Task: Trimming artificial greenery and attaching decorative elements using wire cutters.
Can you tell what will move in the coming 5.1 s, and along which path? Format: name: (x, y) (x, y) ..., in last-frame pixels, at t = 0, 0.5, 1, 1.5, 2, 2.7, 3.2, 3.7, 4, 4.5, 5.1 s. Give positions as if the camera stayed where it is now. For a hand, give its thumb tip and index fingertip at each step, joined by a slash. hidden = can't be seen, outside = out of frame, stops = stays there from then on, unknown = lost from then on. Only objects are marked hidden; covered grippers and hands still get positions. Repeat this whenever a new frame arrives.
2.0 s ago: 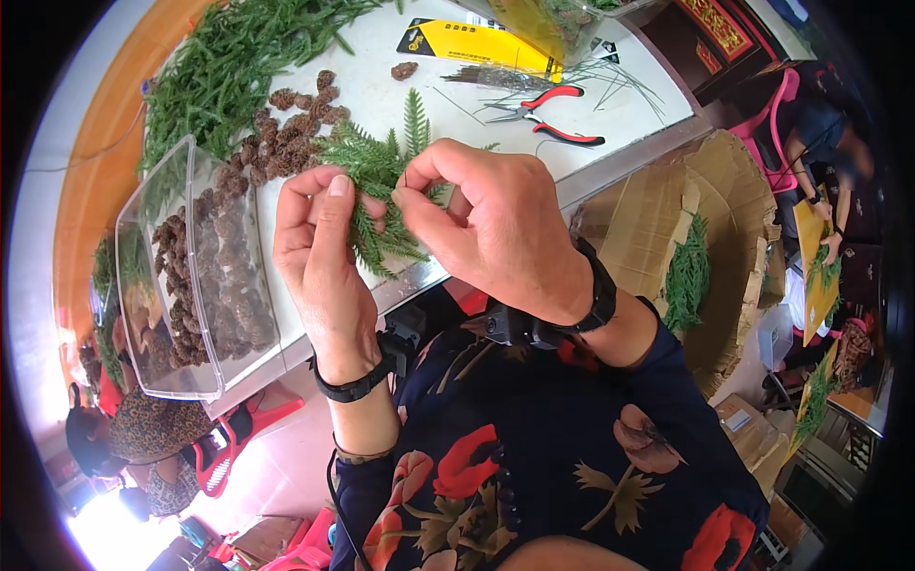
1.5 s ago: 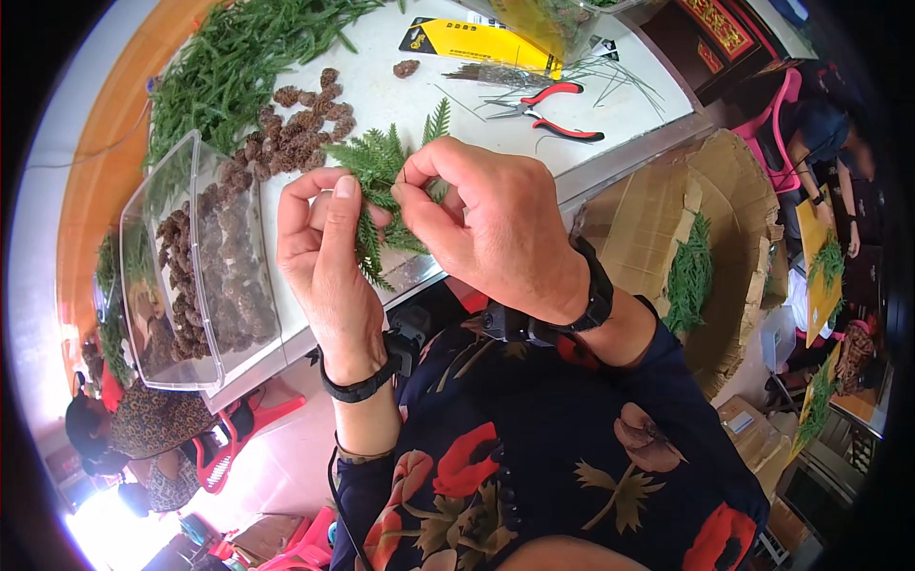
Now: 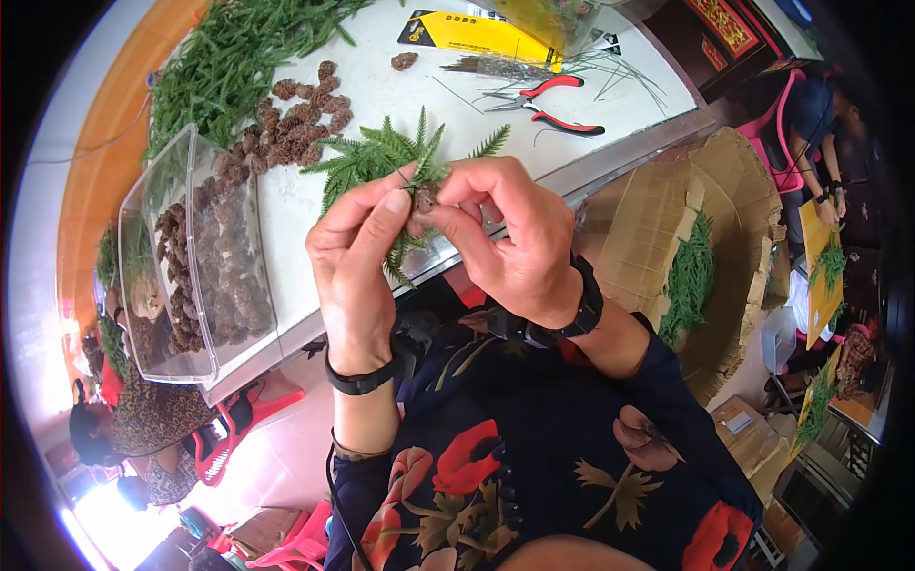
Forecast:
green artificial sprig with pine cone: (422, 193) (418, 209) (421, 215) (336, 280) (271, 301) (271, 266) (285, 246) (307, 266) (310, 286) (310, 289) (321, 294)
red-handled pliers: (535, 104) (535, 104) (535, 104) (535, 104) (535, 104) (534, 100) (546, 93) (356, 158) (318, 197) (316, 193) (337, 200)
left hand: (397, 194)/(404, 171) (405, 202)/(398, 187) (395, 205)/(399, 196) (278, 274)/(291, 266) (229, 301)/(239, 290) (242, 262)/(247, 252) (259, 238)/(269, 226) (282, 251)/(292, 241) (279, 270)/(285, 261) (275, 269)/(280, 256) (289, 271)/(301, 246)
right hand: (433, 213)/(447, 193) (438, 206)/(454, 181) (443, 167)/(441, 153) outside outside (567, 130)/(544, 82) (570, 112)/(554, 82) (394, 145)/(346, 134) (354, 189)/(310, 186) (357, 182)/(308, 183) (372, 200)/(341, 193)

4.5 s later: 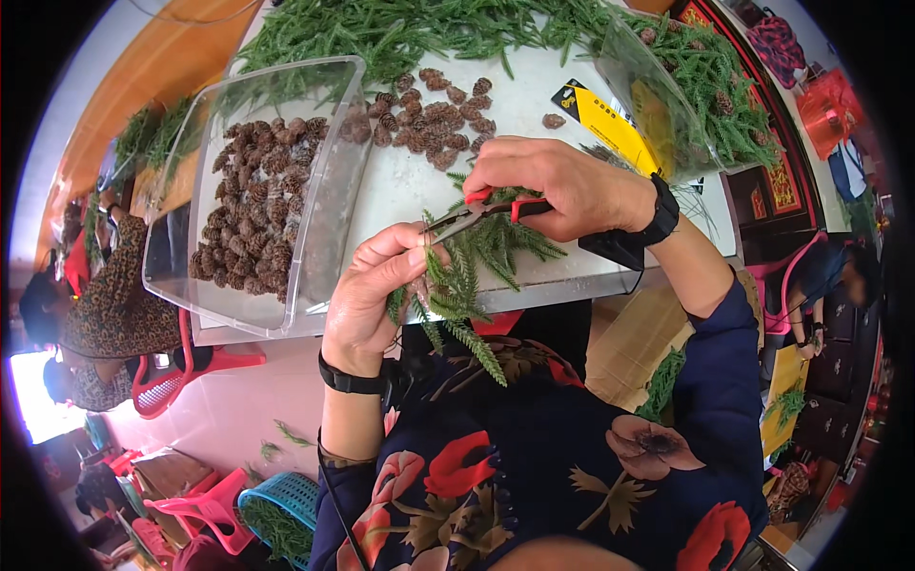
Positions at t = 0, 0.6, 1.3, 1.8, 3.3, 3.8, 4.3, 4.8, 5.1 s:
green artificial sprig with pine cone: (445, 290) (457, 300) (460, 281) (458, 317) (449, 288) (451, 323) (463, 326) (460, 315) (457, 327)
red-handled pliers: (485, 208) (503, 225) (516, 216) (515, 230) (514, 241) (522, 231) (534, 236) (542, 224) (529, 238)
left hand: (415, 255)/(424, 245) (437, 266)/(452, 248) (445, 243)/(450, 237) (446, 266)/(460, 256) (455, 250)/(450, 241) (449, 263)/(454, 251) (468, 274)/(479, 261) (461, 254)/(467, 247) (454, 270)/(465, 262)
right hand: (515, 216)/(479, 195) (525, 239)/(503, 219) (526, 234)/(513, 203) (531, 241)/(517, 217) (542, 272)/(542, 245) (538, 235)/(513, 210) (558, 248)/(545, 228) (550, 236)/(540, 208) (540, 240)/(522, 218)

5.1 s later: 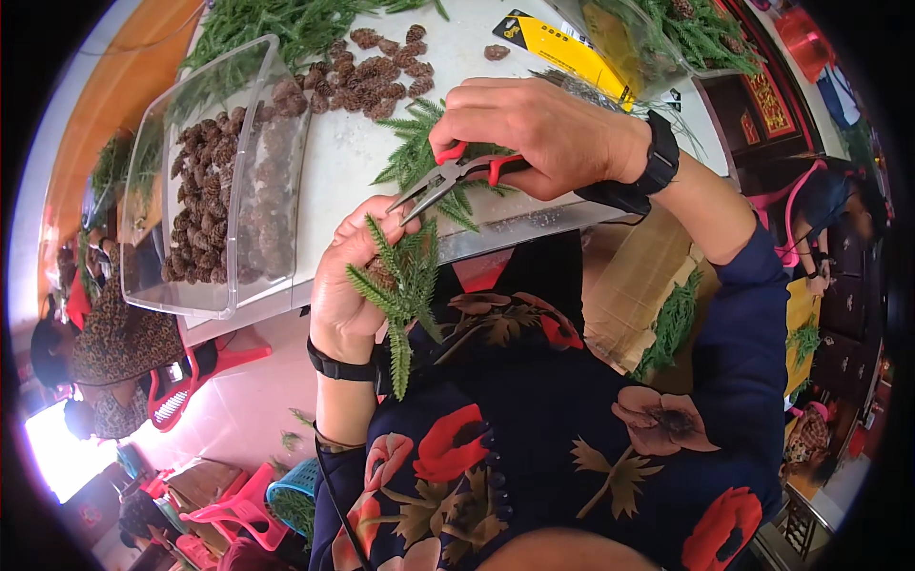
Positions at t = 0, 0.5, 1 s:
green artificial sprig with pine cone: (399, 278) (406, 255) (407, 239)
red-handled pliers: (459, 167) (470, 175) (483, 130)
left hand: (386, 217)/(398, 207) (393, 203)/(392, 195) (395, 200)/(393, 199)
right hand: (483, 171)/(452, 148) (507, 195)/(501, 172) (494, 185)/(510, 181)

